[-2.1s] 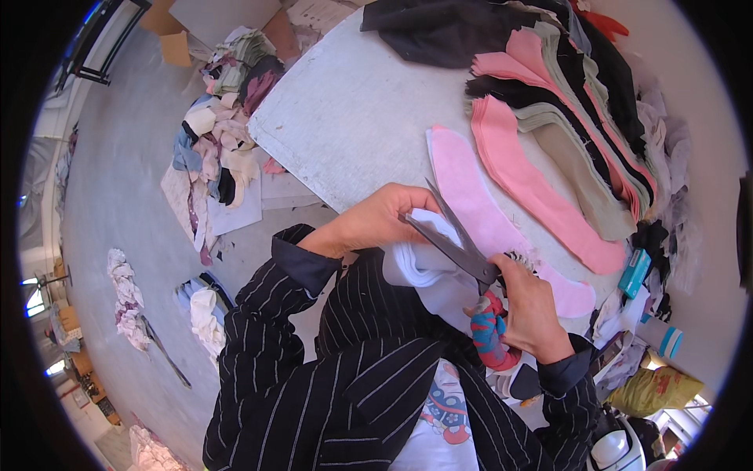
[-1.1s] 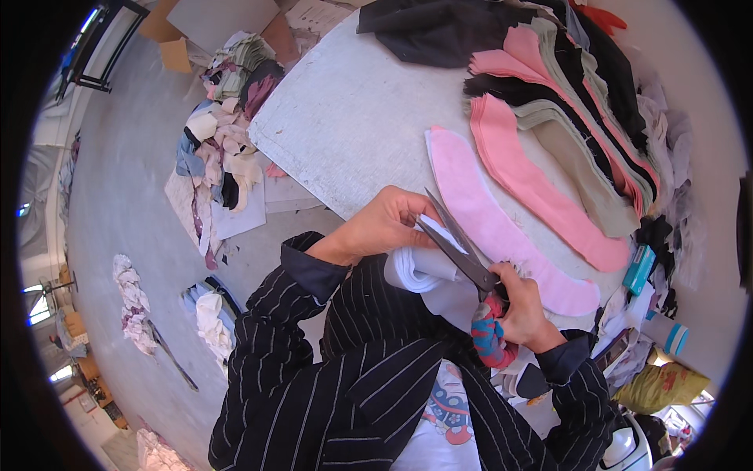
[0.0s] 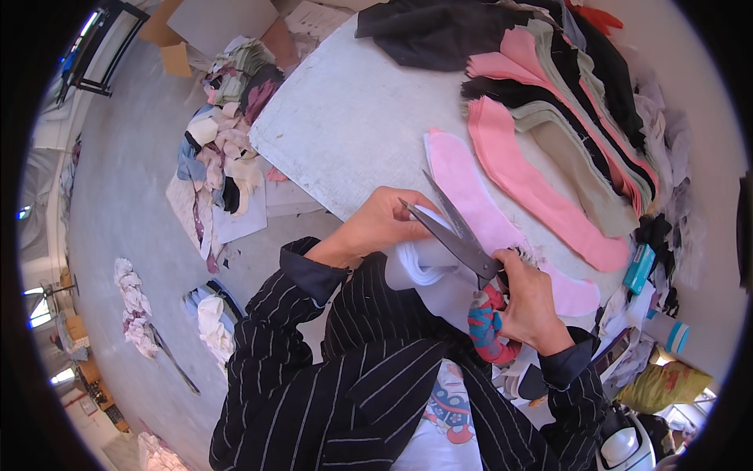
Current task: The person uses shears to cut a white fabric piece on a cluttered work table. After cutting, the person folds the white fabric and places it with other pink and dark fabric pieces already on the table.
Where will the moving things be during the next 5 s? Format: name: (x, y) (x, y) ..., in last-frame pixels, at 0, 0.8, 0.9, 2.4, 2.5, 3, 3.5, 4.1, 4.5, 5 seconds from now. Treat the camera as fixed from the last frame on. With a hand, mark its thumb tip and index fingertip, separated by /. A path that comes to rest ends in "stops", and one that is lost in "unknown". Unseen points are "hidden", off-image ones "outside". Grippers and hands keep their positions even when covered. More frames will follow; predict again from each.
large shears with red and blue wrapped handles: (485, 270) (488, 271) (488, 271) (483, 278) (486, 281) (494, 297) (503, 278) (490, 259) (480, 258) (481, 259)
white fabric strips: (426, 260) (430, 257) (431, 256) (429, 270) (428, 266) (437, 273) (443, 264) (438, 248) (431, 249) (432, 254)
left hand: (433, 235)/(438, 222) (433, 228)/(439, 212) (433, 229)/(440, 213) (439, 251)/(447, 236) (442, 243)/(446, 230) (460, 236)/(466, 225) (464, 200)/(466, 190) (452, 183)/(455, 174) (451, 196)/(457, 179) (455, 194)/(459, 179)
right hand: (481, 302)/(496, 259) (477, 307)/(499, 259) (476, 307)/(499, 258) (479, 309)/(491, 265) (480, 311)/(494, 266) (473, 328)/(491, 287) (479, 307)/(502, 269) (464, 288)/(491, 252) (456, 288)/(482, 253) (456, 287)/(481, 256)

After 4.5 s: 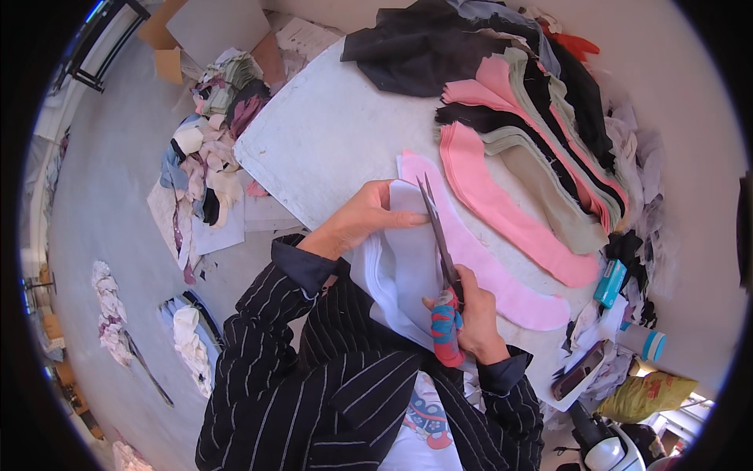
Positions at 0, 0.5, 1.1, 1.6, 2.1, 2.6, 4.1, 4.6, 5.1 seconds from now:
large shears with red and blue wrapped handles: (449, 274) (450, 275) (459, 278) (459, 289) (460, 286) (460, 282) (454, 298) (451, 298) (448, 300)
white fabric strips: (401, 264) (402, 269) (413, 274) (410, 280) (412, 278) (414, 276) (410, 287) (408, 291) (404, 290)
left hand: (422, 215)/(428, 199) (425, 213)/(430, 199) (429, 221)/(437, 209) (424, 235)/(434, 222) (419, 226)/(426, 213) (423, 228)/(429, 216) (419, 247)/(425, 238) (418, 247)/(424, 236) (413, 250)/(422, 238)
right hand: (426, 303)/(451, 269) (426, 302)/(450, 273) (433, 305)/(458, 275) (440, 315)/(457, 285) (439, 319)/(463, 279) (439, 315)/(463, 276) (438, 334)/(457, 289) (431, 329)/(449, 283) (434, 339)/(448, 291)

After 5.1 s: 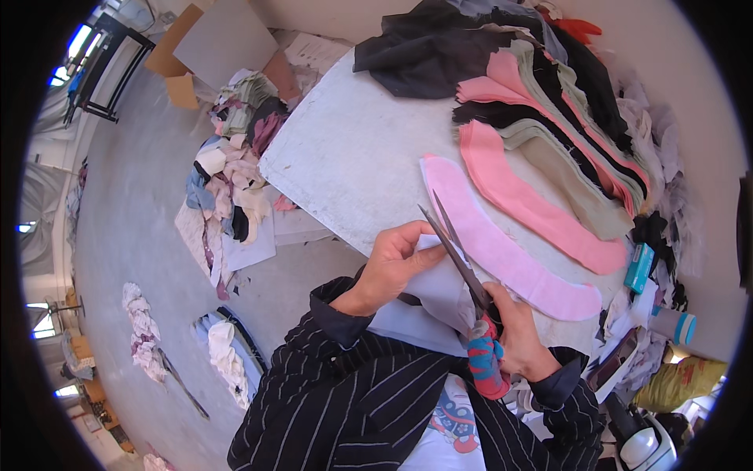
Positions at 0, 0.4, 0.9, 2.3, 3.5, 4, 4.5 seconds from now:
large shears with red and blue wrapped handles: (480, 297) (477, 304) (469, 302) (471, 297) (469, 307) (472, 306) (472, 297)
white fabric strips: (437, 290) (435, 301) (427, 303) (427, 290) (425, 304) (426, 305) (428, 296)
left hand: (443, 250)/(450, 237) (437, 262)/(444, 250) (430, 267)/(437, 254) (424, 255)/(431, 241) (430, 273)/(435, 260) (432, 274)/(439, 262) (430, 263)/(435, 252)
right hand: (468, 337)/(480, 288) (464, 338)/(475, 296) (461, 339)/(470, 295) (455, 332)/(473, 285) (460, 343)/(467, 298) (460, 345)/(473, 296) (461, 334)/(473, 289)

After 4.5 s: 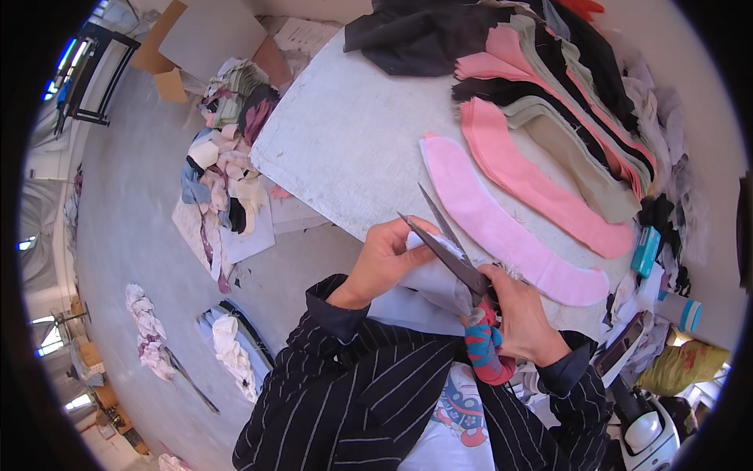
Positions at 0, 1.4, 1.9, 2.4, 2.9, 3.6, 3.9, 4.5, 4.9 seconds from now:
large shears with red and blue wrapped handles: (478, 285) (491, 286) (495, 294) (491, 298) (491, 302) (467, 306) (458, 306) stops
white fabric strips: (432, 284) (418, 255) (421, 252) (424, 254) (419, 260) (413, 274) (408, 280) stops
left hand: (433, 251)/(438, 238) (404, 220)/(387, 185) (406, 218)/(400, 207) (407, 222)/(403, 213) (409, 227)/(404, 205) (397, 238)/(388, 225) (393, 239)/(388, 227) (401, 238)/(397, 225) (412, 253)/(420, 232)
right hand: (467, 323)/(478, 276) (479, 320)/(497, 278) (484, 324)/(502, 287) (482, 326)/(499, 290) (481, 325)/(496, 292) (456, 336)/(473, 294) (447, 334)/(465, 293) (436, 332)/(457, 291) (437, 331)/(459, 289)

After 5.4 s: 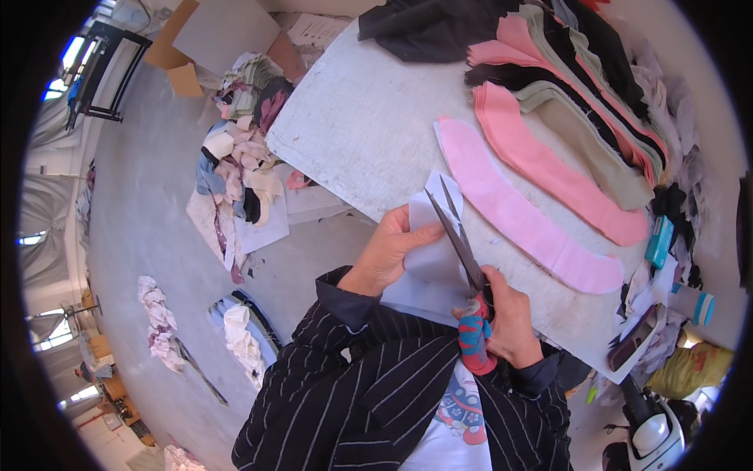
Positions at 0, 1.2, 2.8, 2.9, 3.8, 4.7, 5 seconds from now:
large shears with red and blue wrapped handles: (476, 281) (483, 287) (488, 302) (488, 302) (480, 305) (494, 307) (494, 308)
white fabric strips: (432, 259) (439, 261) (453, 278) (452, 278) (449, 271) (462, 276) (463, 276)
left hand: (436, 227)/(443, 211) (451, 231)/(457, 220) (468, 260)/(476, 246) (468, 260)/(476, 246) (455, 244)/(461, 233) (473, 237)/(465, 242) (474, 236)/(468, 241)
right hand: (456, 313)/(479, 269) (462, 318)/(484, 277) (469, 331)/(484, 299) (469, 332)/(484, 299) (462, 334)/(479, 290) (472, 345)/(482, 307) (470, 346)/(480, 312)

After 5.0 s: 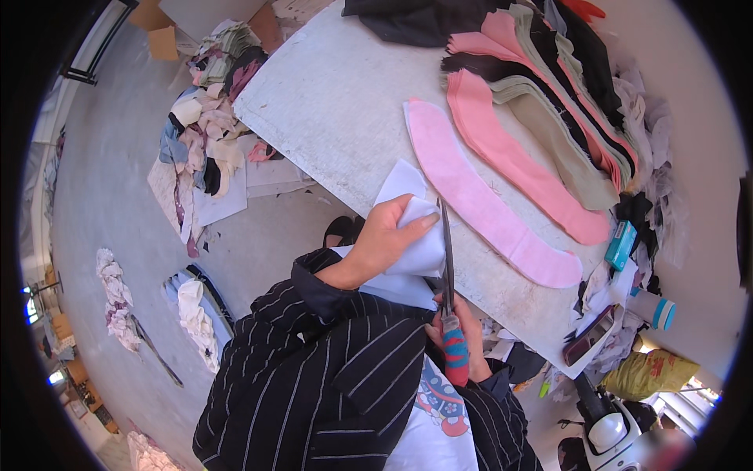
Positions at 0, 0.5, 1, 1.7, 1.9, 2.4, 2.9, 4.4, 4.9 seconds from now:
left hand: (435, 217)/(428, 222) (430, 220)/(424, 225) (431, 225)/(429, 230) (430, 235)/(432, 234) (432, 238)/(432, 238) (431, 234)/(427, 234) (430, 244)/(436, 238) (428, 242)/(434, 237) (426, 248)/(429, 239)

